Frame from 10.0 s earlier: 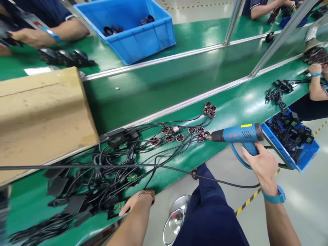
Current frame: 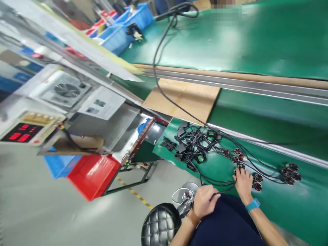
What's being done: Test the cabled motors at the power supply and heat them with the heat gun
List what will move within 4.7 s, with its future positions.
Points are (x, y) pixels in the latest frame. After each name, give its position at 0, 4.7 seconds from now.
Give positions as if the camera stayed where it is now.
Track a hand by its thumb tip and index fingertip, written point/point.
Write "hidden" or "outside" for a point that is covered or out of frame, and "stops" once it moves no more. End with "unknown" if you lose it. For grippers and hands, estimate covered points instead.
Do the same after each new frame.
small motor with black cable and adapter: (225, 184) (132, 138)
right hand: (236, 175)/(237, 169) (121, 141)/(122, 141)

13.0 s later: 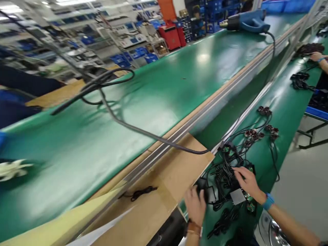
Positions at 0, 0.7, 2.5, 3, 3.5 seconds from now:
small motor with black cable and adapter: hidden (222, 150) outside outside outside
left hand: (199, 191)/(199, 189) (219, 150)/(220, 155) unknown
right hand: (235, 172)/(232, 169) (254, 172)/(259, 164) outside outside outside

